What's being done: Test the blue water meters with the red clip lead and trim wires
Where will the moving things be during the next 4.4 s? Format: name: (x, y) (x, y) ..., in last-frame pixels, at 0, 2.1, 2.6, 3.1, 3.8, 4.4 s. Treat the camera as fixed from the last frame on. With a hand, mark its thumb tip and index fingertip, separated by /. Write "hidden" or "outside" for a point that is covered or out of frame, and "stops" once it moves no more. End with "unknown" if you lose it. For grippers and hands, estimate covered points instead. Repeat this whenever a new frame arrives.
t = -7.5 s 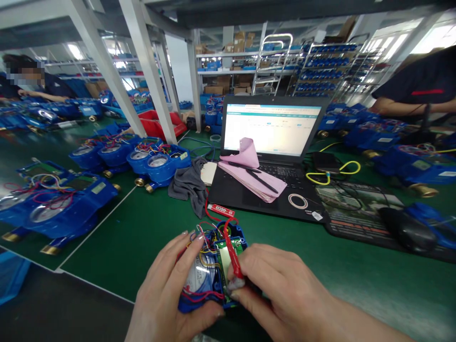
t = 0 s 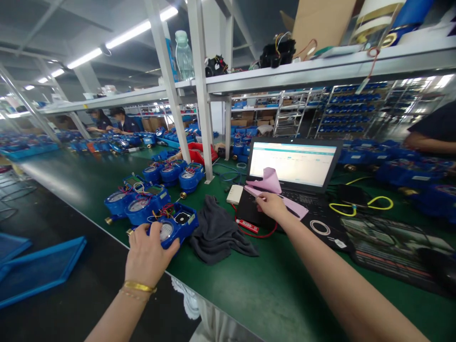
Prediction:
red clip test lead: (266, 235) (256, 233) (254, 235) (246, 223) (263, 211) (271, 214)
gray cloth: (217, 235) hidden (226, 175) stops
blue water meter: (173, 228) (180, 242) (193, 248) (220, 256) (221, 245) (238, 249)
left hand: (173, 236)/(160, 227) (171, 254)/(168, 234) (179, 261)/(181, 239) (216, 279)/(208, 249) (210, 259)/(208, 230) (233, 227)/(234, 230)

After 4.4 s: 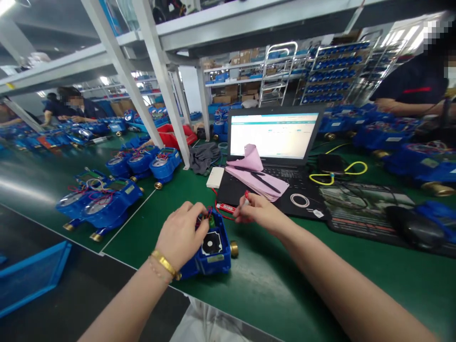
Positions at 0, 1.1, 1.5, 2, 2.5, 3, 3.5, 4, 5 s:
red clip test lead: (244, 199) (238, 212) (242, 213) (236, 227) (246, 224) (249, 210) (242, 216) (223, 235) (223, 235)
blue water meter: (205, 247) (207, 264) (200, 257) (194, 256) (200, 265) (201, 256) stops
left hand: (205, 219)/(207, 221) (183, 243)/(188, 243) (183, 241)/(186, 238) (204, 264)/(195, 215) (220, 294)/(211, 232) (208, 284)/(210, 233) (216, 283)/(209, 227) (217, 287)/(208, 233) (214, 282)/(208, 231)
right hand: (232, 212)/(239, 210) (235, 224)/(218, 214) (230, 238)/(220, 213) (211, 264)/(209, 219) (227, 255)/(223, 228) (231, 237)/(241, 233) (222, 243)/(223, 237) (207, 267)/(203, 265) (209, 260)/(205, 265)

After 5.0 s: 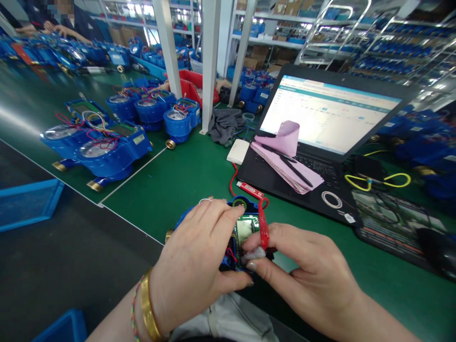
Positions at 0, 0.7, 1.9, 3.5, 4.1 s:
red clip test lead: (262, 220) (258, 224) (261, 228) (254, 227) (252, 224)
left hand: (242, 269)/(246, 212) (239, 272)/(244, 215) (252, 279)/(243, 219) (238, 276)/(240, 218) (227, 267)/(237, 214)
right hand: (254, 251)/(248, 255) (252, 258)/(246, 261) (252, 267)/(244, 261) (252, 259)/(244, 263) (253, 260)/(248, 267)

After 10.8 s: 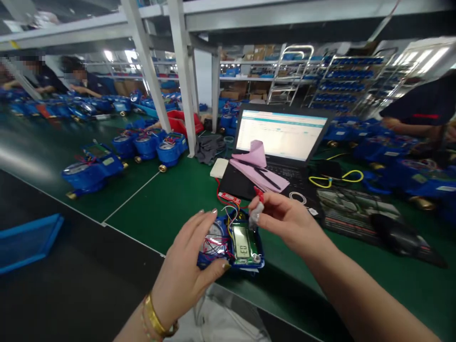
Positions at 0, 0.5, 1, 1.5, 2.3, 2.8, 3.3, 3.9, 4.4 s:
red clip test lead: (258, 197) (248, 216) (247, 219) (247, 221) (239, 221) (236, 221) stops
blue water meter: (228, 242) (223, 239) (223, 236) (222, 237) (221, 236) stops
left hand: (223, 256)/(215, 216) (222, 254)/(231, 255) (225, 252)/(229, 255) (224, 253)/(230, 256) (223, 252)/(231, 255) (220, 251)/(227, 255) stops
right hand: (251, 218)/(252, 211) (242, 247)/(242, 245) (244, 244)/(243, 247) (244, 245)/(242, 246) (244, 245)/(243, 251) (247, 244)/(246, 256) stops

